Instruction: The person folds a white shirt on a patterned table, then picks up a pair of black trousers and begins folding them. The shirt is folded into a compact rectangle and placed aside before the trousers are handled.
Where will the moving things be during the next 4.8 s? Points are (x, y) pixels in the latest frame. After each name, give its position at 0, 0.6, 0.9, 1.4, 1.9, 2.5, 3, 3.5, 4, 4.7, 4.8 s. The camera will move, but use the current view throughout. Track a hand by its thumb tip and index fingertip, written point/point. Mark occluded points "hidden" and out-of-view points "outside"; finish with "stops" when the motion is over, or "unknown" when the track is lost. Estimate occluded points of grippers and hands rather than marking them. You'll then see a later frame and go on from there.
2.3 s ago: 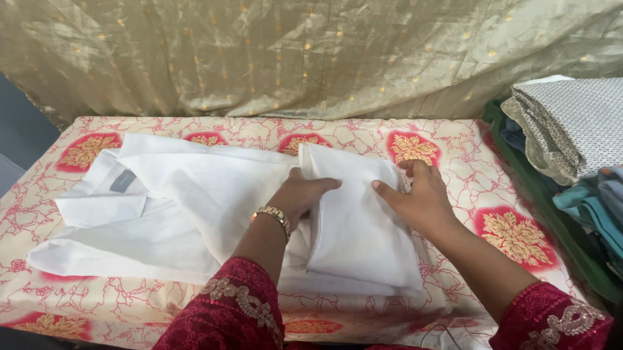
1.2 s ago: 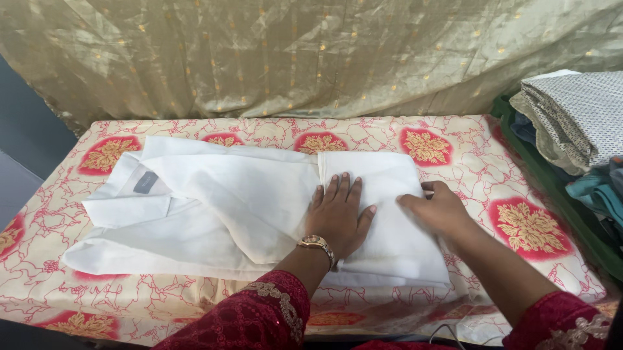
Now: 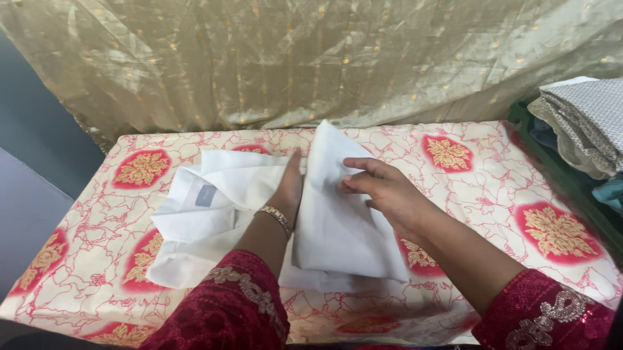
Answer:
white shirt: (297, 214) (297, 217) (285, 215) (290, 213) (320, 210) (325, 211) (320, 201) (259, 204) (262, 210) (281, 213) (285, 215)
left hand: (302, 143)/(338, 163) (300, 174)/(289, 151) (329, 194)/(325, 174) (315, 191)/(303, 172) (323, 186)/(306, 168) (313, 191)/(299, 178) (317, 177)/(304, 172) (221, 168)/(248, 179) (221, 193)/(204, 194) (237, 194)/(234, 207) (237, 194)/(235, 206)
right hand: (353, 180)/(347, 169) (341, 215)/(355, 185) (328, 222)/(337, 190) (361, 199)/(361, 204) (392, 168)/(376, 175) (392, 179)/(387, 193) (379, 141)/(354, 160) (269, 213)/(264, 192) (297, 203)/(317, 195) (307, 185)/(301, 199) (310, 185)/(304, 202)

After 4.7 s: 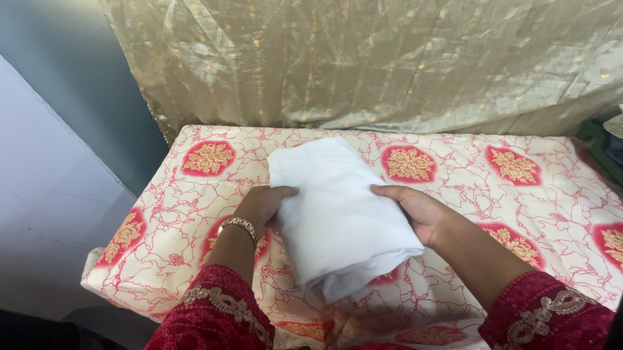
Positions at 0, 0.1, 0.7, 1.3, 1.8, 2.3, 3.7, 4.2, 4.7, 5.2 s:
white shirt: (339, 214) (343, 216) (386, 192) (408, 197) (400, 200) (401, 206) stops
left hand: (294, 192)/(288, 204) (295, 192)/(289, 203) (296, 167)/(291, 198) (325, 202)/(322, 200) (392, 180)/(392, 154) (393, 194)/(370, 162) (389, 214)/(376, 181) (377, 205)/(333, 175) (360, 187)/(341, 187) (366, 189)/(357, 188)
right hand: (371, 188)/(359, 201) (375, 188)/(362, 205) (443, 171)/(441, 175) (460, 196)/(460, 185) (402, 188)/(405, 160) (402, 201)/(420, 170) (399, 218)/(406, 188) (433, 205)/(478, 186) (440, 197)/(441, 203) (444, 204)/(441, 206)

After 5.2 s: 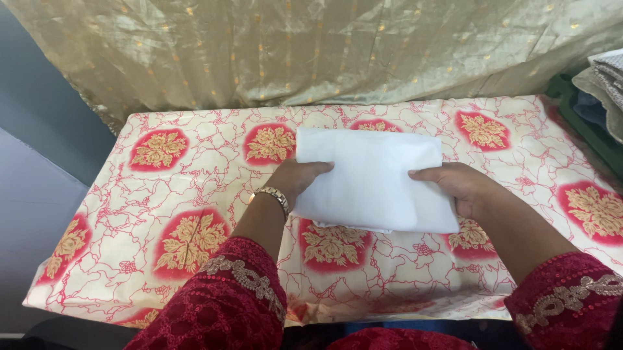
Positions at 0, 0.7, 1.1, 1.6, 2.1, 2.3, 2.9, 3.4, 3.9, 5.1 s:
white shirt: (373, 180) (389, 178) (475, 137) outside outside outside outside outside outside hidden
left hand: (332, 166)/(324, 166) (343, 158)/(342, 161) (426, 125)/(418, 125) (581, 50)/(580, 60) outside outside outside outside outside (335, 229)/(304, 198)
right hand: (412, 175)/(410, 178) (432, 167)/(420, 172) (537, 120)/(511, 124) outside outside outside outside outside outside (349, 240)/(341, 202)

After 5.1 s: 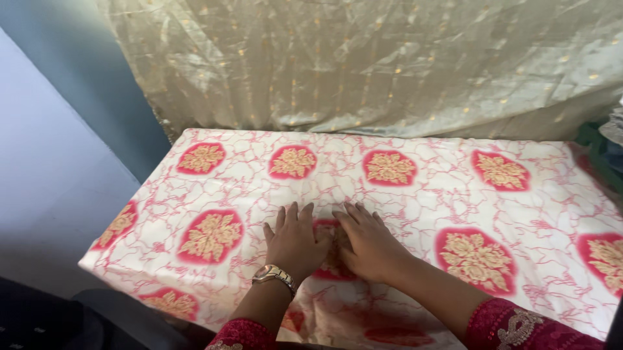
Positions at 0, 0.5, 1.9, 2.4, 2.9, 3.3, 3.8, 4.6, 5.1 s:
black trousers: hidden outside (101, 344) outside outside (44, 337) outside (48, 307) outside
left hand: (328, 233)/(306, 203) (225, 271)/(201, 241) (149, 341)/(150, 342) (150, 262)/(154, 261) (153, 325)/(90, 267) (69, 296)/(90, 288) (23, 222)/(36, 215) (83, 314)/(99, 290) (14, 228)/(44, 221)
right hand: (340, 246)/(338, 212) (244, 279)/(244, 243) (185, 309)/(180, 286) (148, 329)/(147, 266) (137, 261)/(129, 259) (100, 264)/(90, 274) (54, 274)/(46, 274) (129, 202)/(111, 216) (66, 271)/(66, 276)

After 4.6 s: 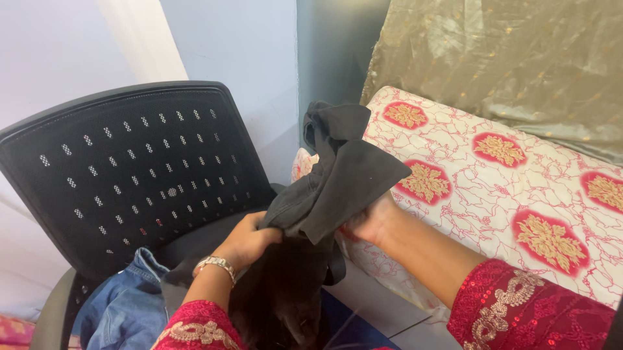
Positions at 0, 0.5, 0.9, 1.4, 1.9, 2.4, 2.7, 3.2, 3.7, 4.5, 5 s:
black trousers: (307, 219) (318, 227) (337, 211) (411, 157) (499, 137) (555, 118) (587, 154) (582, 194) (609, 176) (598, 184) outside
left hand: (280, 235)/(285, 221) (287, 149)/(298, 151) (287, 136)/(282, 157) (300, 231)/(312, 220) (364, 193)/(366, 182) (432, 58)/(447, 62) (463, 73)/(470, 85) (520, 163)/(501, 132) (483, 95)/(466, 89) (534, 133)/(516, 124) (577, 102)/(573, 123)
right hand: (354, 158)/(337, 165) (326, 197)/(308, 200) (352, 184)/(341, 180) (478, 84)/(444, 72) (587, 68)/(560, 49) outside outside outside/(622, 188) outside (579, 185)/(619, 163) (553, 190)/(601, 143)

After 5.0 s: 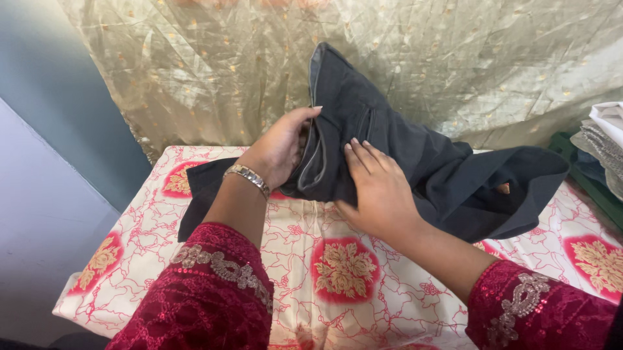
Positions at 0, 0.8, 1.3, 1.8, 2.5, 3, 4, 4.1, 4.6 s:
black trousers: (389, 160) (375, 155) (384, 168) (393, 166) (388, 159) (387, 163) (385, 164) (390, 160) (392, 155)
left hand: (317, 112)/(331, 125) (285, 152)/(285, 142) (316, 147)/(319, 148) (353, 132)/(355, 143) (398, 206)/(371, 159) (379, 185)/(378, 169) (354, 119)/(379, 138) (354, 111)/(396, 114) (325, 121)/(380, 108)
right hand: (336, 198)/(350, 143) (410, 128)/(411, 109) (330, 207)/(341, 164) (360, 178)/(370, 165) (365, 172)/(374, 147) (364, 183)/(375, 150) (363, 210)/(443, 174) (370, 195)/(451, 167) (366, 178)/(430, 176)

